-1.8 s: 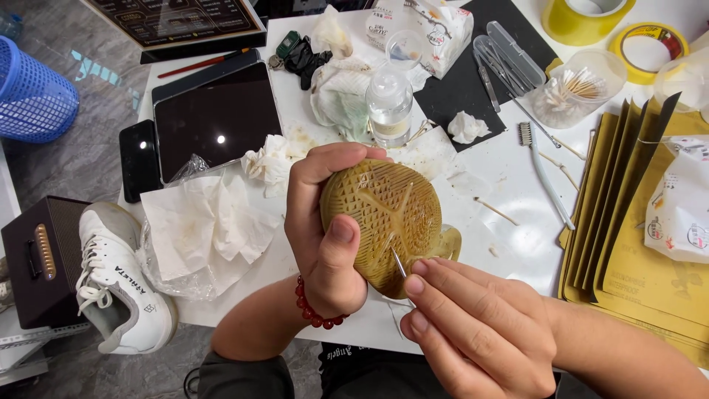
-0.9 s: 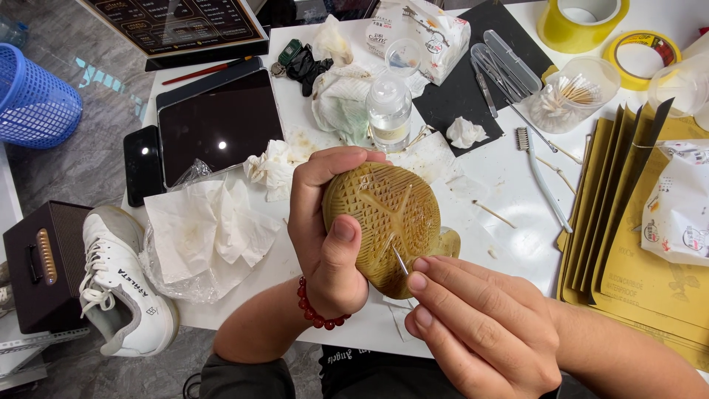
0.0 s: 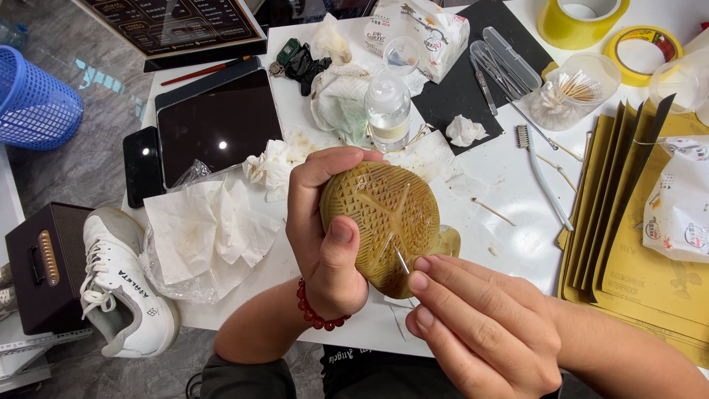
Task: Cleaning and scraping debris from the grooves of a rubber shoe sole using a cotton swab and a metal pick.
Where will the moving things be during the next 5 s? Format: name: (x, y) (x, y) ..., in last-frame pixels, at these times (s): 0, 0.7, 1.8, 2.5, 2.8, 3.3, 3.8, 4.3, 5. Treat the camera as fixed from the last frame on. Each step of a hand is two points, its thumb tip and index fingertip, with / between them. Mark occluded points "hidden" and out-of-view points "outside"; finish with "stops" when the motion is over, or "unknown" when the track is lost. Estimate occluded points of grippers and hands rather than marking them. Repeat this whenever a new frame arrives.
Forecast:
shoe with a tan rubber sole: (384, 226) (369, 207) (359, 177) (346, 174) (349, 178) (338, 186) (333, 198) stops
thin metal pick: (409, 277) (494, 215) (483, 216) (481, 217) (472, 221) (495, 221) (419, 234) (401, 226) (409, 224)
left hand: (340, 219)/(352, 163) (314, 184)/(327, 149) (314, 154)/(324, 137) (299, 155)/(315, 138) (302, 160)/(321, 139) (294, 166)/(317, 142) (295, 179)/(326, 156) stops
right hand: (407, 303)/(436, 298) (482, 219)/(475, 217) (476, 216)/(463, 212) (472, 217)/(459, 215) (466, 221)/(453, 217) (485, 219)/(474, 214) (405, 233)/(398, 225) (386, 231)/(384, 223) (407, 230)/(395, 228)

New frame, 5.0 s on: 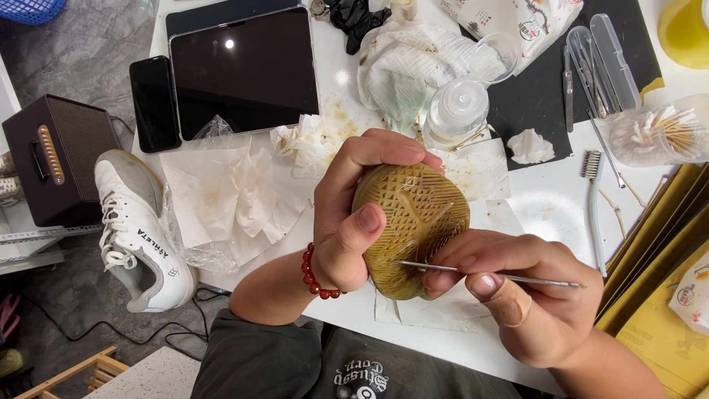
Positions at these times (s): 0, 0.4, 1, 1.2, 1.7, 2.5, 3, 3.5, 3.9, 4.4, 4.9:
shoe with a tan rubber sole: (412, 228) (412, 228) (408, 237) (395, 247) (394, 240) (408, 246) (394, 246) (375, 260) (359, 263) (366, 279) (368, 282)
thin metal pick: (490, 274) (492, 264) (516, 263) (596, 280) (509, 299) (508, 287) (517, 295) (617, 273) (642, 303) (469, 377) (444, 377)
left hand: (373, 209)/(411, 164) (373, 205)/(408, 161) (365, 201)/(401, 153) (342, 202)/(376, 152) (361, 230)/(383, 156) (389, 231)/(410, 160) (365, 242)/(387, 161) (363, 248)/(385, 152) (303, 244)/(342, 161) (321, 249)/(371, 180) (324, 263)/(372, 187)
right hand: (486, 282)/(469, 271) (491, 271)/(474, 269) (522, 271)/(509, 265) (593, 283)/(579, 272) (505, 300)/(507, 292) (504, 283)/(502, 283) (513, 289)/(508, 291) (647, 276)/(615, 284) (643, 309)/(618, 297) (461, 366)/(461, 367) (421, 361)/(428, 365)

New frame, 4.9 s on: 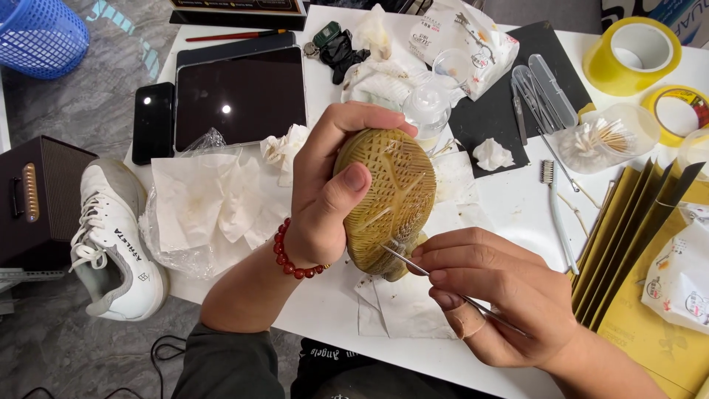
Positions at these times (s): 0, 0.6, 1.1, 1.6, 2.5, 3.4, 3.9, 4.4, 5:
shoe with a tan rubber sole: (388, 202) (390, 208) (392, 206) (400, 207) (401, 204) (406, 205) (405, 205) (408, 205) (425, 185)
thin metal pick: (454, 290) (465, 303) (469, 276) (455, 240) (453, 243) (459, 247) (460, 247) (503, 242) (489, 286)
left hand: (357, 169)/(388, 133) (365, 181)/(392, 141) (365, 182)/(396, 140) (369, 177)/(398, 135) (369, 178)/(398, 136) (375, 179)/(404, 138) (373, 179)/(405, 133) (380, 178)/(405, 136) (414, 178)/(407, 129)
right hand: (433, 286)/(440, 275) (443, 293)/(448, 283) (457, 280)/(455, 273) (466, 238)/(450, 241) (467, 240)/(451, 243) (471, 245)/(454, 248) (476, 244)/(459, 250) (513, 247)/(495, 247) (494, 301)/(491, 285)

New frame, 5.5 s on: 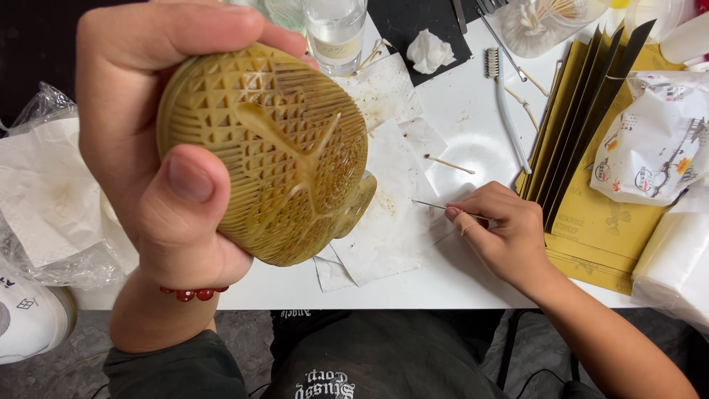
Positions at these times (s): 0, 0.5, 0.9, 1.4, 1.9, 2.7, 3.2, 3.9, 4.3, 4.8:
shoe with a tan rubber sole: (269, 155) (265, 165) (266, 170) (269, 164) (267, 161) (240, 197) (242, 229) (249, 241) (247, 242) (244, 233)
thin metal pick: (454, 211) (463, 198) (469, 197) (451, 217) (456, 213) (483, 212) (506, 151) (447, 264) (442, 278) (434, 263)
left hand: (195, 178)/(226, 51) (179, 176)/(223, 54) (186, 169)/(226, 57) (190, 168)/(226, 53) (199, 160)/(228, 52) (145, 167)/(205, 57) (119, 200)/(228, 91) (135, 254)/(265, 130) (133, 256)/(265, 123) (135, 240)/(251, 109)
right hand: (453, 215)/(451, 211) (461, 201)/(460, 200) (468, 199)/(465, 199) (463, 230)/(457, 213) (482, 232)/(468, 205) (473, 203)/(477, 191) (435, 262)/(503, 145) (480, 289)/(444, 240) (418, 272)/(412, 231) (386, 242)/(384, 227)

